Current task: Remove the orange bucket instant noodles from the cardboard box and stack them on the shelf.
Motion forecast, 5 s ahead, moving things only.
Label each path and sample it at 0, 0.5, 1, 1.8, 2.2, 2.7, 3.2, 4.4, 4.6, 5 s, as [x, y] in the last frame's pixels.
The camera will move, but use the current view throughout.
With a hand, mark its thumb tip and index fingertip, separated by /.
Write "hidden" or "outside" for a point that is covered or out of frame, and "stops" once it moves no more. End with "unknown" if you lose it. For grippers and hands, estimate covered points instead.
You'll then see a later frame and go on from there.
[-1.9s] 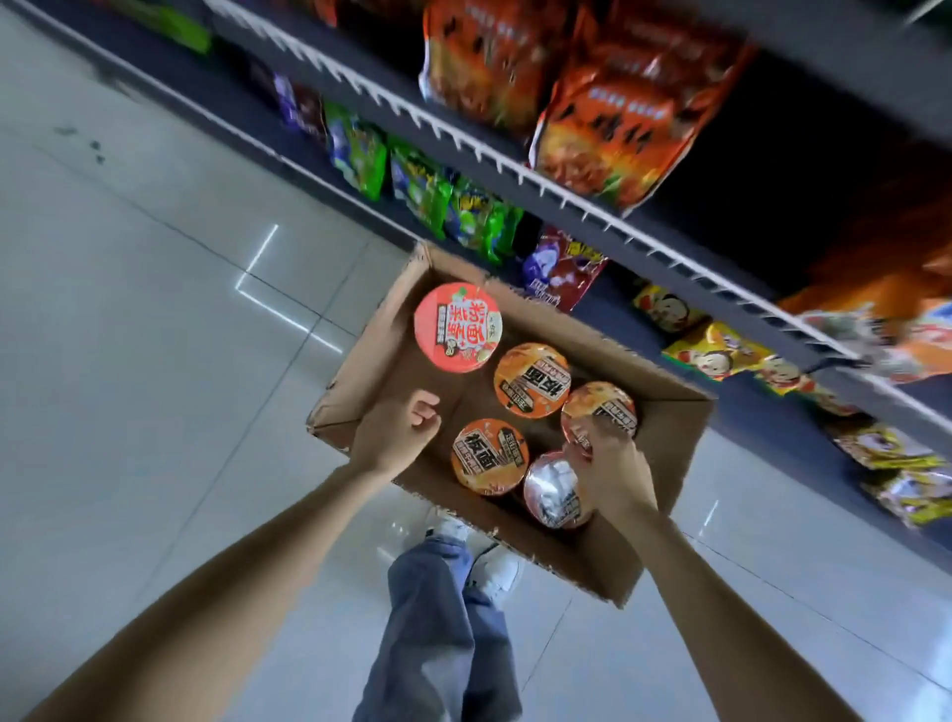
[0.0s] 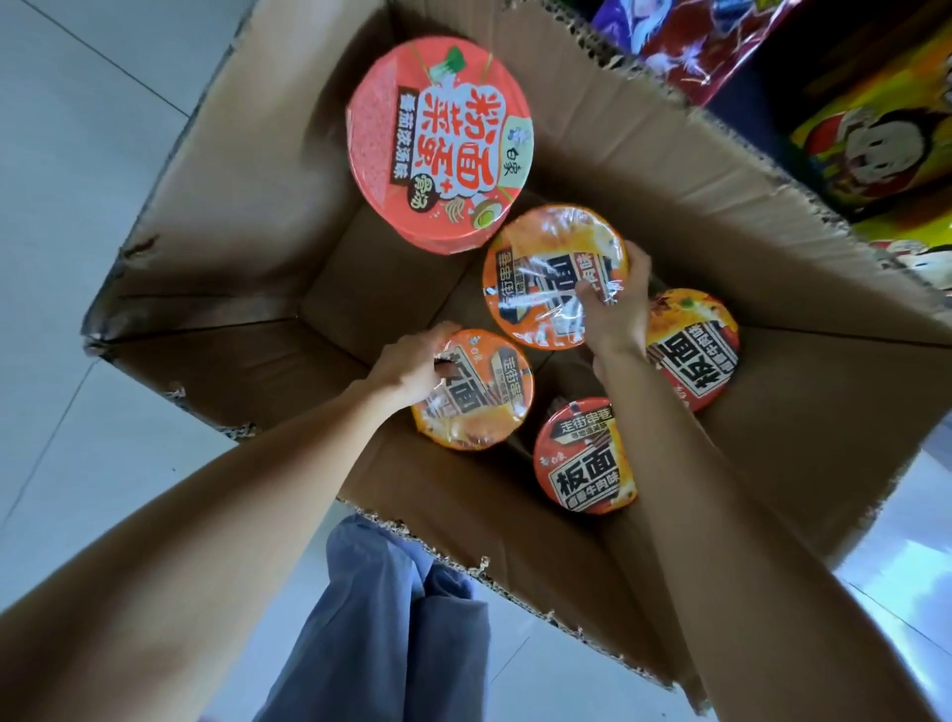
orange instant noodle bucket: [472, 389] [444, 651] hidden hidden hidden hidden hidden hidden hidden hidden

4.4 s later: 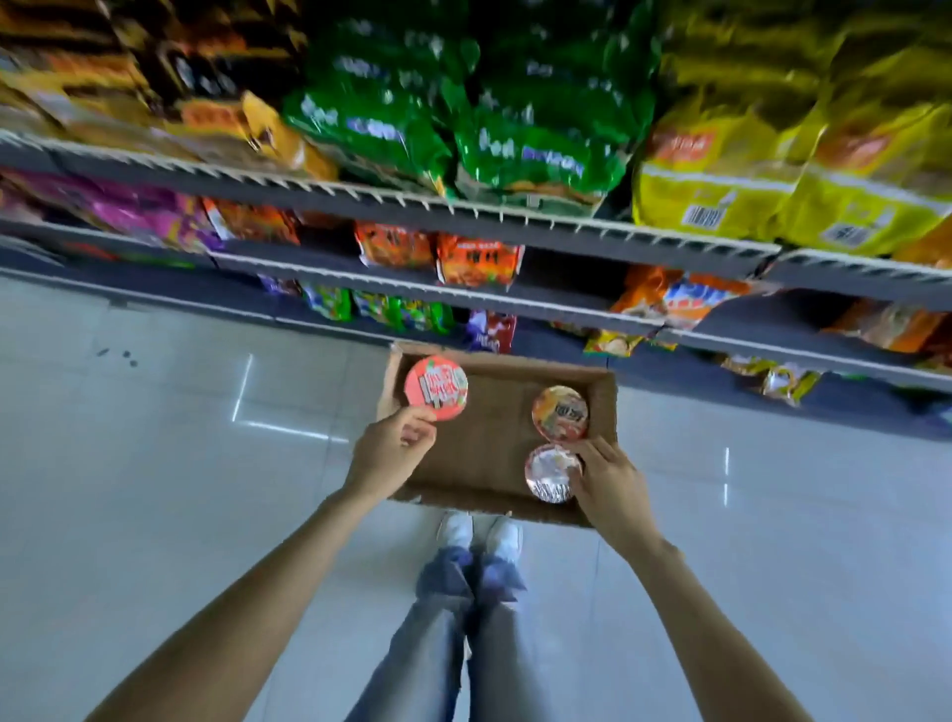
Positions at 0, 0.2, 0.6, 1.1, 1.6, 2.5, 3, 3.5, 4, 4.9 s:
red instant noodle bucket: [552, 473] [552, 473] [552, 473] [552, 472] [545, 477] [472, 426] [462, 497] hidden hidden hidden
red instant noodle bucket: [561, 414] [561, 414] [561, 414] [558, 418] [543, 423] [542, 428] [600, 357] hidden hidden hidden
left hand: [433, 435]/[437, 424] [473, 442]/[473, 436] [524, 453]/[516, 443] [540, 458]/[536, 444] [535, 477]/[531, 458] [470, 428]/[451, 401] [447, 438]/[451, 397] unknown
right hand: [572, 469]/[561, 451] [574, 460]/[570, 447] [563, 444]/[560, 419] [557, 425]/[554, 382] [550, 415]/[539, 396] [557, 439]/[574, 403] [520, 557]/[589, 420] unknown

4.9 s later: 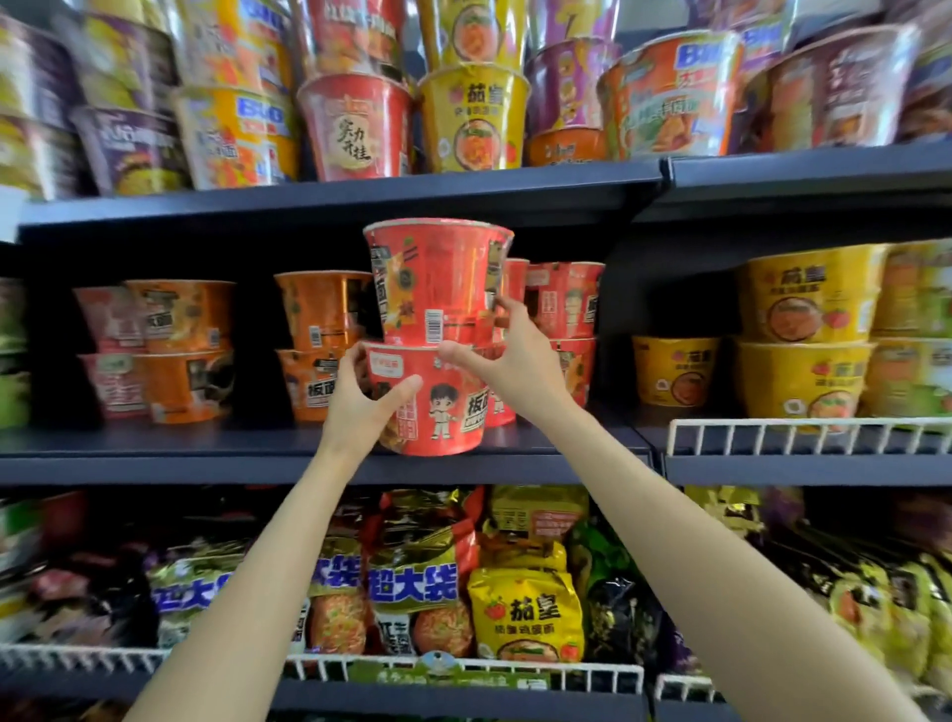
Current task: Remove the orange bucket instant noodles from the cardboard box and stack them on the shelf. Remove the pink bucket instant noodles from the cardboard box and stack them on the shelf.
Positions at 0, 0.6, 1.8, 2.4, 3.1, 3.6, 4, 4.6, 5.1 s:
red instant noodle bucket: [431, 397] [375, 398] hidden hidden hidden hidden hidden hidden [380, 400]
red instant noodle bucket: [437, 281] [377, 300] hidden hidden hidden hidden hidden hidden hidden
left hand: [430, 376]/[376, 344] [377, 376]/[316, 347] outside outside outside outside outside outside outside
right hand: [436, 345]/[498, 289] [384, 380]/[430, 330] outside outside outside outside outside outside outside

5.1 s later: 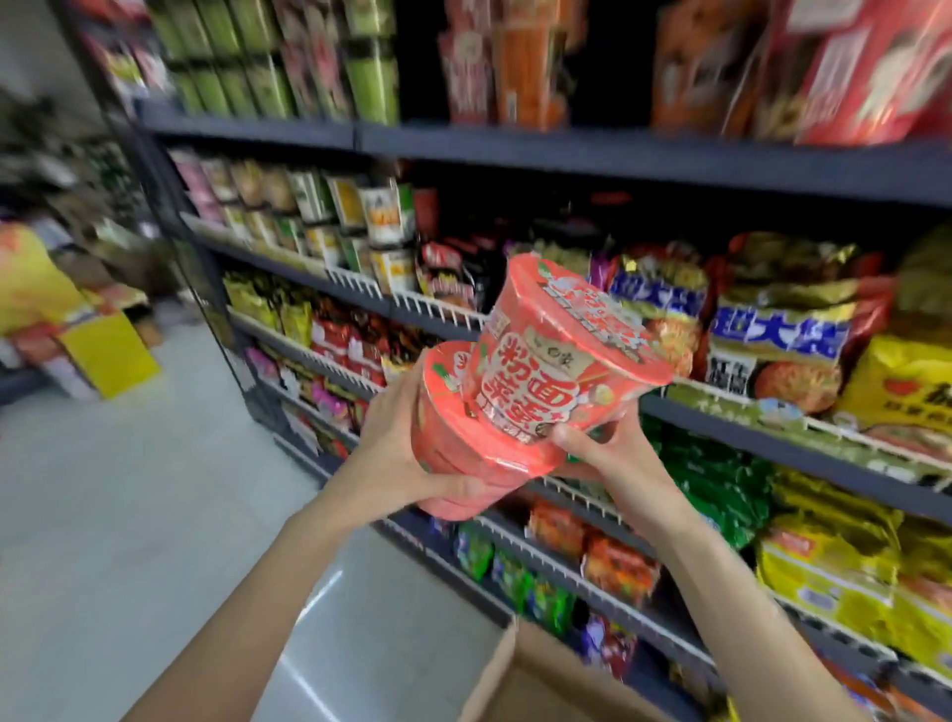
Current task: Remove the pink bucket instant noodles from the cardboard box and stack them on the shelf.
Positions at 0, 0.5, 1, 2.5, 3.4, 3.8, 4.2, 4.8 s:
pink instant noodle bucket: [562, 350] outside outside outside stops
pink instant noodle bucket: [473, 442] [445, 78] [464, 64] [483, 54] stops
left hand: [495, 485]/[450, 354] [466, 69]/[435, 0] [454, 38]/[458, 15] [873, 51]/outside outside outside outside outside
right hand: [543, 438]/[579, 369] outside outside outside outside outside outside outside

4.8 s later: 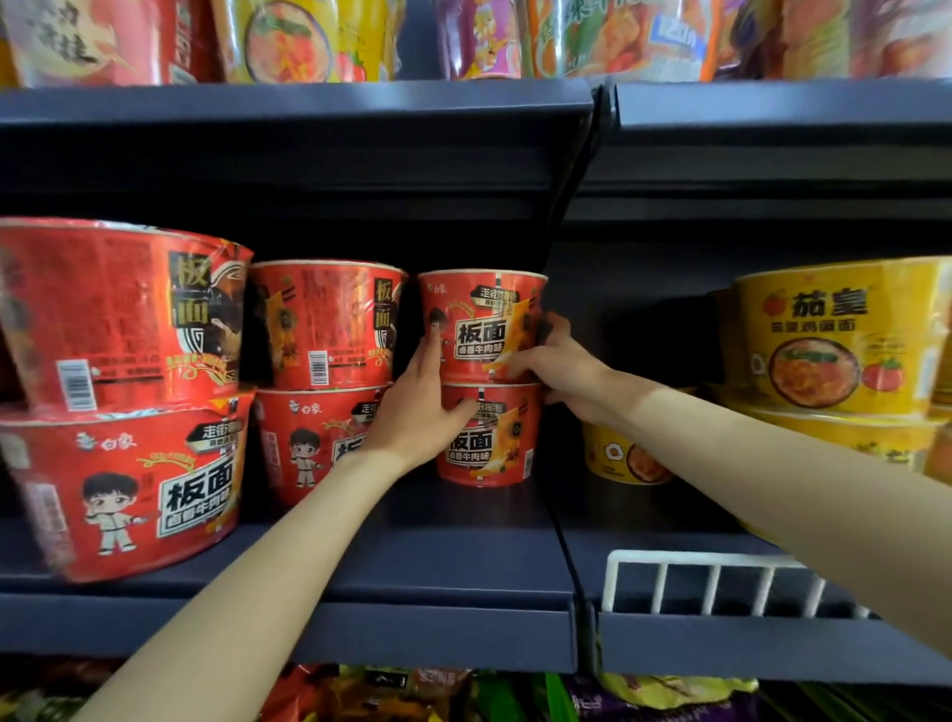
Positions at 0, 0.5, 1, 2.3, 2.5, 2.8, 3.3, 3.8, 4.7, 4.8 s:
red instant noodle bucket: [126, 485] [126, 485] [126, 485] [90, 519] [206, 505] [421, 495] [456, 484] [458, 486] [461, 497] [461, 497]
red instant noodle bucket: [122, 316] [122, 316] [122, 316] [128, 307] [251, 273] [441, 308] [470, 317] stops
red instant noodle bucket: [482, 323] [483, 322] [476, 324] [422, 331] [422, 331] hidden hidden hidden hidden hidden
red instant noodle bucket: [488, 433] [483, 434] [481, 433] [42, 623] [42, 623] hidden hidden hidden hidden hidden
left hand: [480, 392]/[443, 314] [472, 399]/[434, 319] [477, 400]/[433, 319] [68, 513]/outside [192, 486]/[121, 328] [403, 490]/[367, 362] [423, 456]/[386, 363] [401, 445]/[375, 370] [399, 342]/[410, 290] [397, 367]/[398, 299]
right hand: [500, 364]/[538, 313] [490, 387]/[536, 317] [495, 383]/[535, 321] [130, 505]/[227, 364] [286, 466]/[331, 344] [498, 487]/[508, 362] [505, 467]/[533, 374] [500, 468]/[532, 371] [543, 289]/[535, 294] [550, 274]/[561, 287]

